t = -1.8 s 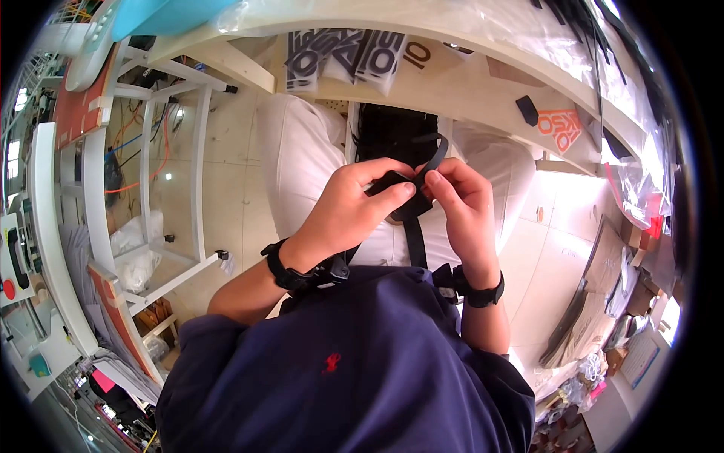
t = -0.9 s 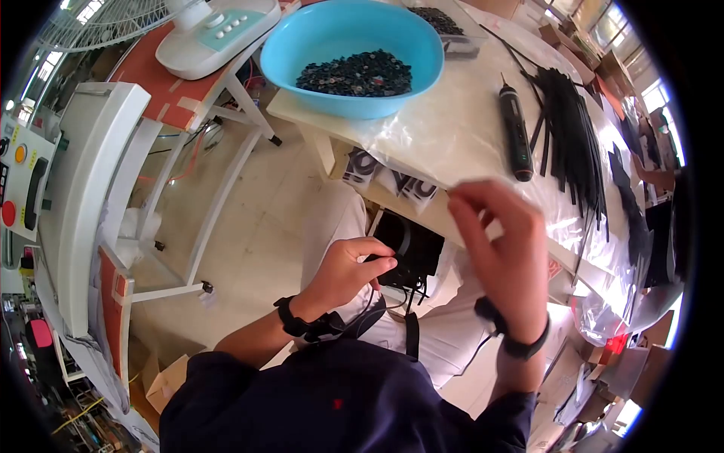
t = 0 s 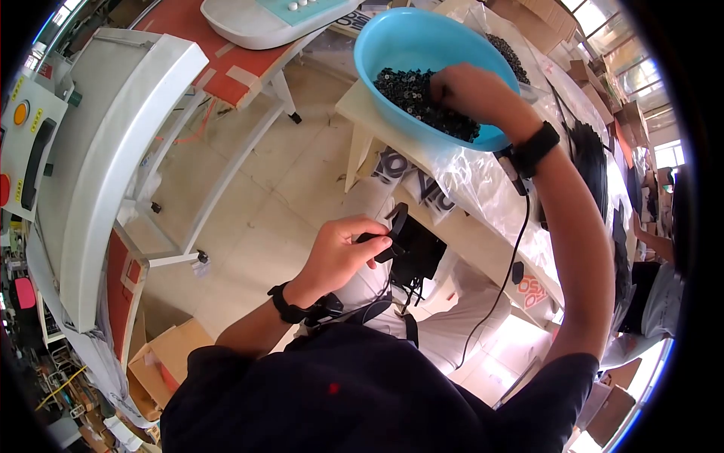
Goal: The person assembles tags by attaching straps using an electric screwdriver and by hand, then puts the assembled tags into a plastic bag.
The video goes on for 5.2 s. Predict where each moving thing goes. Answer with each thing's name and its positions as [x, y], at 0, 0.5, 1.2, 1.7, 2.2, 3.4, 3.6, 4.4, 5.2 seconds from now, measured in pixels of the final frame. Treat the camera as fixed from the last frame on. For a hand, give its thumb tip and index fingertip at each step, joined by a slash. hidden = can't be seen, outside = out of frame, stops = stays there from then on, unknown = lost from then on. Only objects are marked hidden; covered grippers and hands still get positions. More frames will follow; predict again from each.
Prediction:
black tag with strap: [382, 247] [379, 249] [445, 297] [453, 310] [461, 324] [459, 314] [456, 308] [457, 298] [425, 262]
small black screw post: hidden hidden hidden [464, 331] [471, 359] [459, 319] [457, 312] hidden hidden
left hand: [385, 242]/[389, 242] [378, 242]/[382, 239] [442, 286]/[447, 278] [452, 333]/[468, 335] [456, 357]/[467, 364] [449, 321]/[456, 316] [448, 316]/[450, 312] [442, 302]/[442, 300] [423, 263]/[426, 260]
right hand: [447, 99]/[442, 96] [457, 88]/[456, 84] [466, 287]/[464, 282] [467, 334]/[467, 331] [469, 362]/[473, 359] [457, 321]/[464, 318] [459, 315]/[460, 312] [470, 309]/[478, 300] [510, 75]/[512, 76]

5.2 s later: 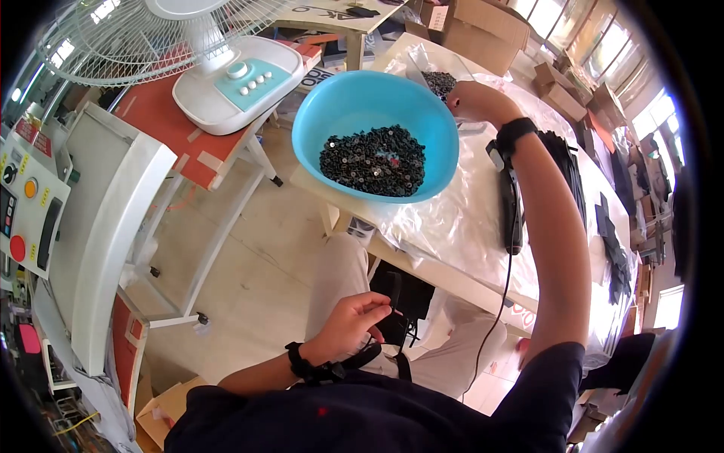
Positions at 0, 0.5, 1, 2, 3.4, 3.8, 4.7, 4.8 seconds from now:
black tag with strap: [390, 308] [378, 301] [374, 300] [436, 354] [427, 335] [423, 332] [417, 328] [416, 327]
left hand: [387, 310]/[393, 306] [372, 296]/[379, 290] [368, 293]/[375, 287] [434, 343]/[438, 337] [437, 350]/[441, 342] stops
right hand: [454, 111]/[457, 110] [452, 114]/[455, 109] [452, 95]/[453, 93] [456, 351]/[461, 346] [445, 349]/[455, 346] [446, 349]/[456, 349] [448, 347]/[449, 347] [446, 348]/[442, 352]

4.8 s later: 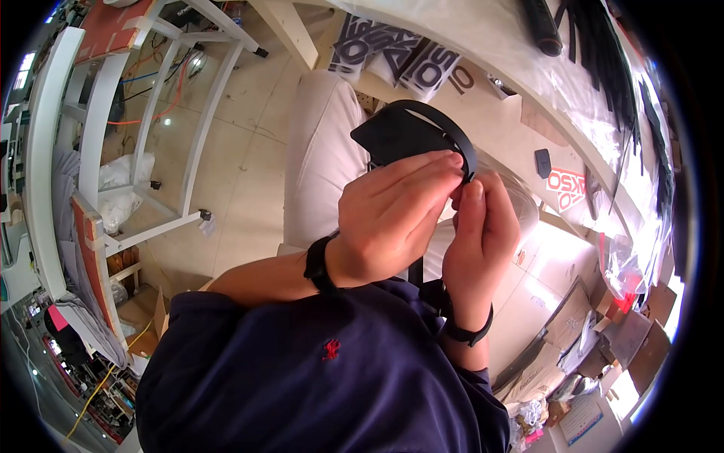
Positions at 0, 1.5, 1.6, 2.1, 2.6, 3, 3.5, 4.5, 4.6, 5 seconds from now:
black tag with strap: [405, 137] [408, 149] [408, 149] [408, 149] [404, 147] [402, 148] [401, 137] [413, 155] [419, 160] [436, 206]
electric screwdriver: [540, 24] [540, 24] [540, 24] [540, 24] [540, 24] [540, 24] [540, 24] [537, 8] [551, 10] [534, 214]
left hand: [438, 176]/[452, 168] [432, 180]/[440, 165] [433, 179]/[443, 167] [429, 178]/[435, 164] [428, 175]/[434, 162] [424, 174]/[430, 160] [420, 166]/[422, 151] [399, 150]/[407, 121] [394, 148]/[409, 128] [414, 185]/[431, 172]
right hand: [465, 184]/[459, 193] [453, 188]/[462, 182] [458, 186]/[463, 186] [454, 185]/[460, 184] [450, 182]/[462, 172] [447, 183]/[455, 176] [443, 179]/[451, 166] [529, 2]/[552, 24] outside/[558, 25] [547, 254]/[537, 207]

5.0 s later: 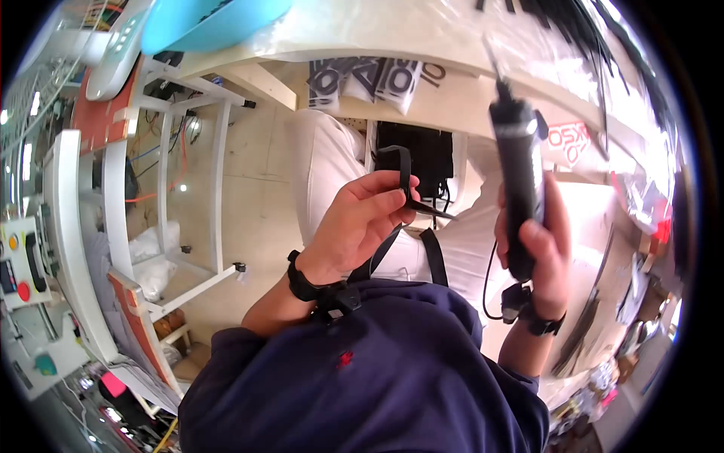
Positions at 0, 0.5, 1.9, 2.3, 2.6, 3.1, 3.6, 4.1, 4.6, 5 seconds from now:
black tag with strap: [421, 206] [452, 253] [442, 287] [442, 287] [440, 285] [438, 284] [440, 274] hidden hidden hidden
electric screwdriver: [519, 181] [484, 263] [485, 273] [489, 271] [490, 268] [490, 266] [487, 261] [512, 239] [479, 239] [471, 243]
left hand: [393, 194]/[409, 176] [402, 222]/[426, 203] [393, 258]/[412, 246] [404, 259]/[419, 244] [407, 257]/[421, 243] [405, 253]/[419, 241] [407, 243]/[420, 232] [437, 178]/[431, 173] [587, 430]/[501, 413] outside/[508, 434]
right hand: [533, 218]/[517, 174] [494, 306]/[498, 251] [511, 295]/[508, 254] [513, 291]/[508, 251] [515, 290]/[507, 249] [515, 287]/[506, 247] [512, 283]/[505, 244] [522, 271]/[525, 233] [493, 267]/[495, 229] [487, 272]/[487, 233]

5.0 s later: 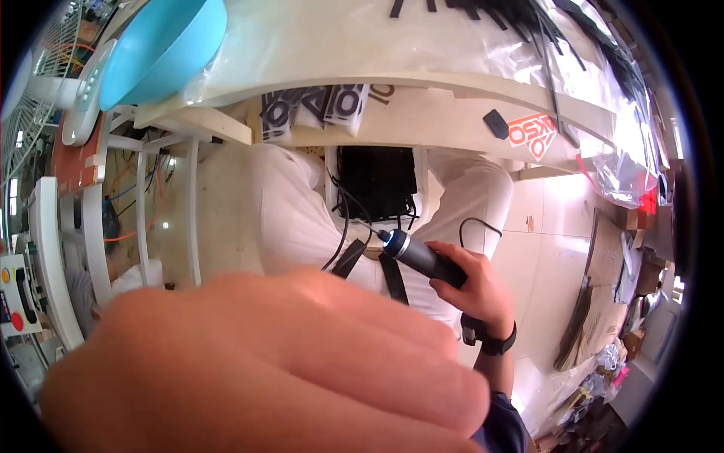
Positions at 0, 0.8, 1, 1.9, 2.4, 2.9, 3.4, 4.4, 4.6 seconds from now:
electric screwdriver: [421, 257] [409, 251] [388, 215] outside [327, 13] stops
stack of black tags: hidden hidden hidden hidden hidden [566, 5] outside outside outside
left hand: outside outside/[358, 445] outside/[277, 407] [181, 36]/[185, 33] [181, 35]/[190, 34] [159, 2]/[158, 0] outside [381, 262]/[402, 229] [323, 321]/[351, 296]
right hand: [439, 285]/[434, 245] [423, 280]/[420, 237] [421, 277]/[416, 229] [323, 9]/outside outside [578, 6]/[596, 24] outside/[572, 1] outside [499, 148]/[468, 79]

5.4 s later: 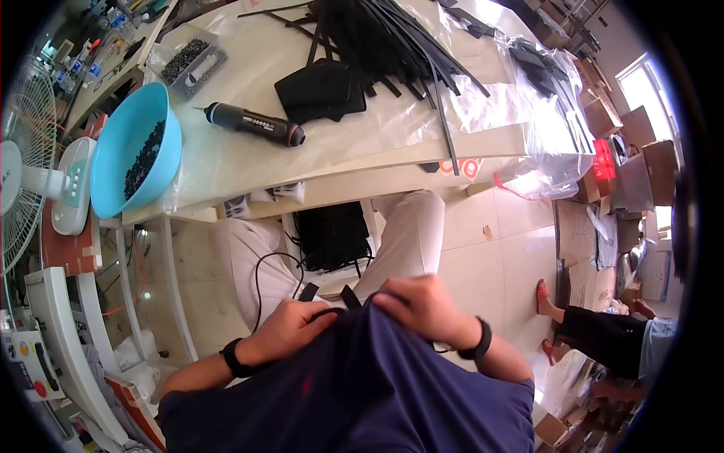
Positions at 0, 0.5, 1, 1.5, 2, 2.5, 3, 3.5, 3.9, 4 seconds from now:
small bunch of black tags: [529, 61] [531, 63] [526, 68] [461, 45] stops
clear plastic bag with black tags: [552, 113] [552, 113] [552, 113] [528, 91] [522, 136] [546, 87] [570, 89] [551, 176] [344, 312] [327, 310]
left hand: [334, 322]/[334, 320] [377, 265]/[385, 247] [396, 266]/[402, 251] [398, 255]/[402, 243] [356, 288]/[354, 282] [334, 278]/[333, 276] [359, 281]/[359, 279] [365, 258]/[393, 271] [291, 310]/[302, 281] [276, 306]/[283, 281]
right hand: [382, 297]/[393, 299] [529, 55]/[541, 61] [518, 53]/[526, 55] [503, 35]/[506, 32] [507, 50]/[503, 43] [542, 84]/[551, 86] [602, 61]/[601, 60] [647, 170]/[646, 132] [381, 305]/[380, 302] [360, 297]/[360, 291]

